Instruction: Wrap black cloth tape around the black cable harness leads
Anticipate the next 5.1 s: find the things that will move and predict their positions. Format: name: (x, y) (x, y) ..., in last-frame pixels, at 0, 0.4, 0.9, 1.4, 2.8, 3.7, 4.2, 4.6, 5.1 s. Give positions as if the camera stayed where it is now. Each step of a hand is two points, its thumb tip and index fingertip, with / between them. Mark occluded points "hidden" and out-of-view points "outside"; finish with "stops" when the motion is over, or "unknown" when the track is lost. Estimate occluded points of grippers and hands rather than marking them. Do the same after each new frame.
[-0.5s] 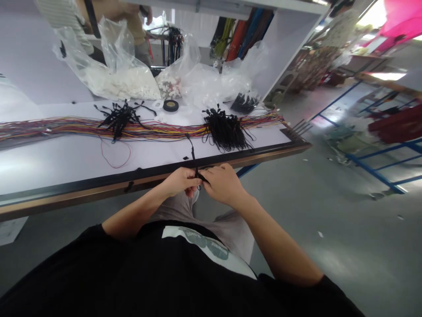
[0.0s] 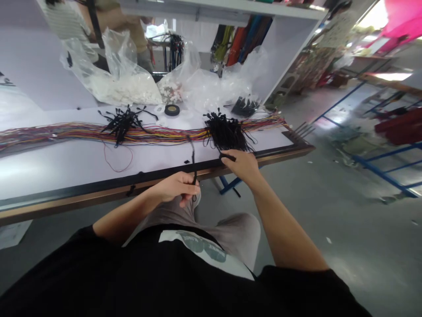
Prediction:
black cloth tape roll: (228, 158) (202, 166) (186, 162) hidden (213, 163) (208, 168) (209, 168) (210, 175) (228, 172)
black cable lead with connector: (194, 161) (205, 157) (179, 150) hidden hidden hidden hidden hidden hidden
black cable lead with connector: hidden hidden hidden hidden (192, 185) (192, 163) (196, 167) (193, 164) (197, 169)
left hand: (202, 191)/(196, 194) (192, 172)/(188, 176) (170, 164)/(163, 173) unknown
right hand: (221, 157)/(216, 154) (202, 157)/(208, 167) (185, 146)/(189, 156) (207, 142)/(205, 143) (209, 160)/(211, 152) (206, 179)/(210, 153) (209, 177)/(211, 155) (206, 180)/(207, 155) (220, 169)/(215, 168)

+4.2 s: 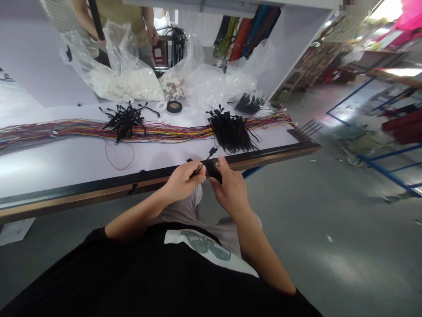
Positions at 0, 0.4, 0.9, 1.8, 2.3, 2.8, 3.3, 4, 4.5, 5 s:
black cloth tape roll: (213, 168) (214, 176) (231, 172) (224, 174) (218, 169) (205, 164) (213, 168) (215, 203) (213, 161) (208, 200)
black cable lead with connector: (199, 167) (196, 164) (201, 169) (208, 174) (207, 167) (209, 182) (209, 175) (222, 179) (215, 176) (223, 178)
left hand: (202, 174)/(198, 177) (206, 166)/(208, 168) (211, 169)/(206, 175) (212, 176)/(215, 173) (212, 171)/(210, 165) (217, 179)/(211, 181) (211, 175)/(212, 177) (212, 218)/(216, 186) (213, 177)/(211, 168) (210, 216)/(216, 183)
right hand: (213, 178)/(214, 155) (210, 181)/(211, 155) (224, 170)/(218, 168) (217, 172)/(219, 168) (218, 176)/(214, 165) (220, 180)/(220, 175) (218, 173)/(218, 173) (224, 174)/(226, 180) (218, 175)/(219, 179) (221, 171)/(225, 180)

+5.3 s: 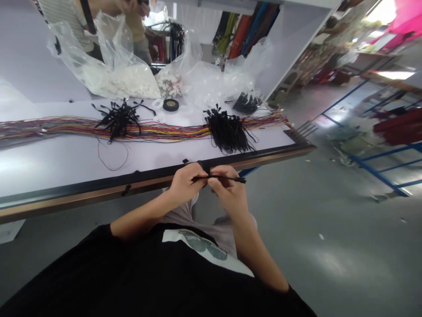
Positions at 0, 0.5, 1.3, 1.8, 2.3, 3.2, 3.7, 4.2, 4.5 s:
black cloth tape roll: (206, 169) (189, 166) (204, 186) (193, 165) (194, 189) (192, 165) (204, 187) (200, 190) (204, 171)
black cable lead with connector: (211, 177) (215, 180) (215, 175) (217, 180) (221, 176) (224, 182) (229, 180) (226, 176) (224, 177)
left hand: (207, 178)/(204, 183) (204, 177)/(203, 177) (201, 178)/(202, 184) (201, 175)/(194, 176) (204, 201)/(203, 181) (196, 161)/(202, 175) (203, 193)/(200, 182) (200, 180)/(198, 178) (199, 179)/(197, 179)

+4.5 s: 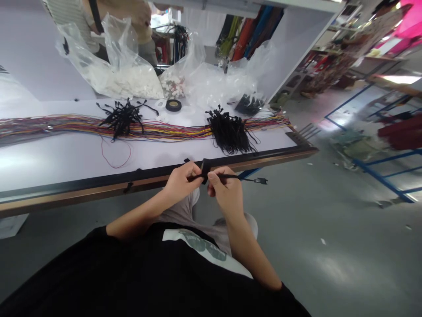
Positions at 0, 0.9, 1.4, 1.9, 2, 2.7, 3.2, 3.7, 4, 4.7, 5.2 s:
black cloth tape roll: (206, 170) (214, 190) (214, 174) (205, 162) (204, 163) (197, 173) (204, 190) (209, 186) (208, 179) (210, 176) (208, 172)
black cable lead with connector: (226, 176) (240, 178) (242, 180) (242, 189) (242, 191) (244, 181) (244, 181) (216, 160) (209, 157) (196, 161) (194, 158)
left hand: (201, 178)/(198, 178) (212, 215)/(211, 188) (209, 181)/(205, 182) (204, 180)/(202, 177) (204, 179)/(200, 178) (211, 197)/(205, 174) (207, 186)/(204, 185) (202, 174)/(201, 178) (200, 174)/(198, 181) (196, 183)/(193, 185) (195, 182)/(193, 187)
right hand: (208, 172)/(211, 178) (219, 171)/(222, 178) (220, 173)/(223, 183) (211, 177)/(214, 182) (211, 178)/(212, 183) (211, 177)/(216, 185) (211, 177)/(218, 186) (204, 179)/(205, 176) (202, 178)/(200, 167) (201, 183)/(197, 175) (200, 179)/(195, 170)

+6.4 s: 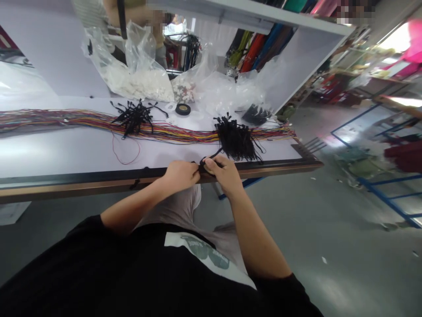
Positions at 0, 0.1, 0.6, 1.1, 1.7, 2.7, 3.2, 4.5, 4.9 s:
black cloth tape roll: (207, 167) (215, 163) (215, 157) (215, 157) (215, 157) (215, 157) (215, 157) (213, 174) (220, 179)
black cable lead with connector: (212, 157) (188, 144) (134, 119) hidden hidden hidden hidden hidden hidden
black cable lead with connector: hidden hidden hidden (247, 134) (219, 132) (199, 174) (203, 175) (197, 170) (200, 167)
left hand: (195, 169)/(191, 173) (178, 153)/(174, 159) (135, 127)/(128, 122) (148, 135)/(148, 130) (186, 147)/(186, 146) (210, 177)/(210, 176) (203, 176)/(201, 181) (203, 170)/(202, 173) (203, 166)/(206, 169)
right hand: (207, 158)/(204, 163) (211, 156)/(205, 156) (232, 143)/(233, 139) (245, 133)/(245, 135) (223, 132)/(223, 136) (214, 170)/(209, 162) (209, 164)/(207, 167) (208, 174)/(206, 165) (214, 173)/(207, 173)

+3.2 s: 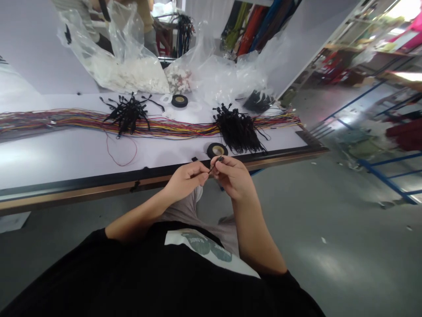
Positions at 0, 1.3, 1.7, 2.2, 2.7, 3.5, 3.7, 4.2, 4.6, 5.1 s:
black cloth tape roll: (217, 151) (217, 170) (225, 175) (223, 176) (218, 164) (217, 165) (218, 182) (214, 156) (206, 162) (218, 165)
black cable lead with connector: (207, 173) (200, 168) (203, 165) (203, 174) (205, 168) (215, 174) (212, 172) (212, 171) (212, 177) (216, 176)
left hand: (207, 175)/(205, 180) (206, 167)/(205, 170) (206, 163)/(209, 166) (209, 173)/(215, 171) (216, 171)/(212, 158) (216, 179)/(215, 177) (210, 173)/(214, 173) (210, 173)/(205, 164) (205, 160)/(219, 173) (218, 182)/(211, 175)
right hand: (212, 162)/(211, 164) (211, 170)/(208, 161) (218, 170)/(211, 170) (214, 169)/(209, 171) (218, 172)/(215, 160) (221, 171)/(218, 171) (216, 171)/(214, 172) (223, 167)/(221, 168) (224, 171)/(225, 177) (226, 174)/(227, 182)

